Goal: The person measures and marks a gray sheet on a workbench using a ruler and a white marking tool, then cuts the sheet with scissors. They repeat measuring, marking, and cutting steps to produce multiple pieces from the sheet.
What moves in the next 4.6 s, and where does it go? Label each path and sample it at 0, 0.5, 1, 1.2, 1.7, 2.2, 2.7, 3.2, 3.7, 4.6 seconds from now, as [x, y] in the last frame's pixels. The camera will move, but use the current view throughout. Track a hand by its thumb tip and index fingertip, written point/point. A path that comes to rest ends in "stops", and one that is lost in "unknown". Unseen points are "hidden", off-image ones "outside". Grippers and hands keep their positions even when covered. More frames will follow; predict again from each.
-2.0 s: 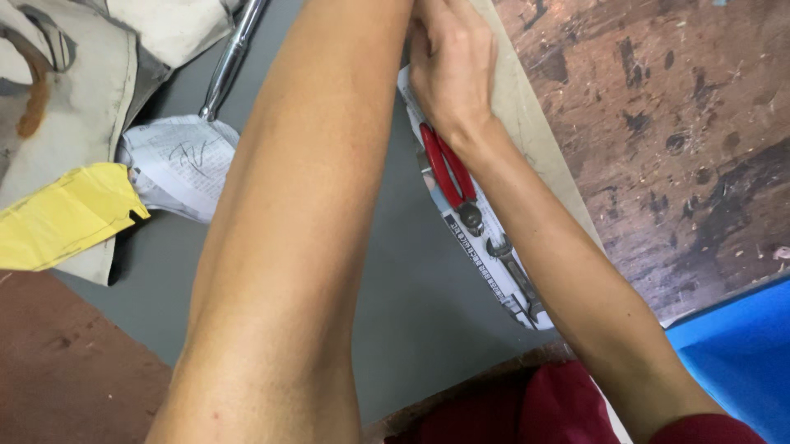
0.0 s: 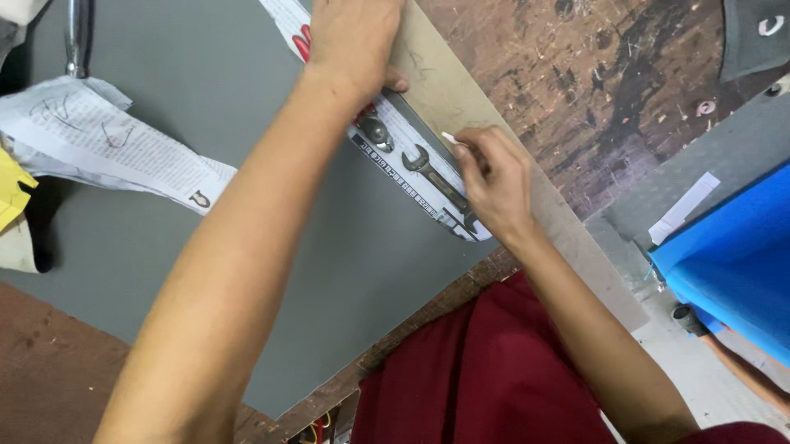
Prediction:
long wooden ruler: [475, 123] [487, 141] [500, 163] [494, 147] [474, 49] outside outside [639, 179] stops
white chalk stick: [448, 137] [460, 170] [583, 234] [620, 216] [633, 192] [666, 28] outside outside outside hidden
large black scissors: hidden hidden hidden hidden hidden outside outside outside outside [567, 264]
left hand: [393, 80]/[386, 8] [397, 87]/[383, 34] [382, 73]/[379, 3] [349, 53]/[346, 4] [376, 193]/[356, 175] [392, 178]/[356, 154] [386, 182]/[350, 157] [420, 207]/[389, 181] [442, 220]/[399, 182] [450, 219]/[408, 173]
right hand: [458, 148]/[459, 137] [475, 186]/[475, 184] [583, 256]/[576, 241] [565, 259]/[603, 223] [579, 249]/[625, 196] [583, 112]/[654, 27] outside outside outside [607, 314]/[587, 289]

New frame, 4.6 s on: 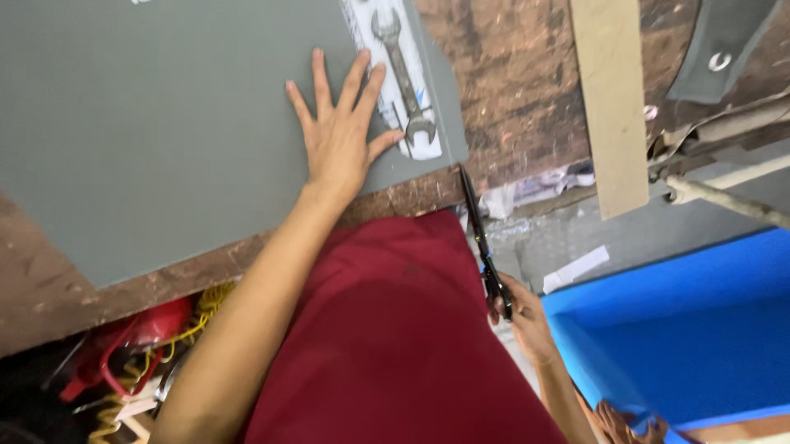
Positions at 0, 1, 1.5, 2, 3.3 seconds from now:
large black scissors: [483, 244] [470, 212] [470, 196] [465, 175] [453, 127]
right hand: [499, 297]/[491, 273] [478, 267]/[476, 244] [479, 251]/[476, 230] [475, 234]/[469, 213] [463, 189]/[456, 174]

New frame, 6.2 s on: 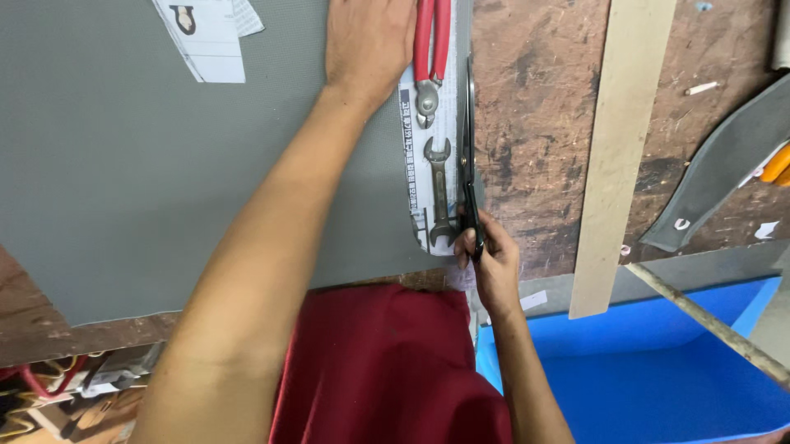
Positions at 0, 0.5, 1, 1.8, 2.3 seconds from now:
large black scissors: [470, 166] [469, 151] [472, 128] [476, 109] [473, 122]
right hand: [466, 229]/[463, 208] [467, 216]/[462, 195] [468, 197]/[463, 178] [471, 182]/[465, 164] [465, 192]/[473, 168]

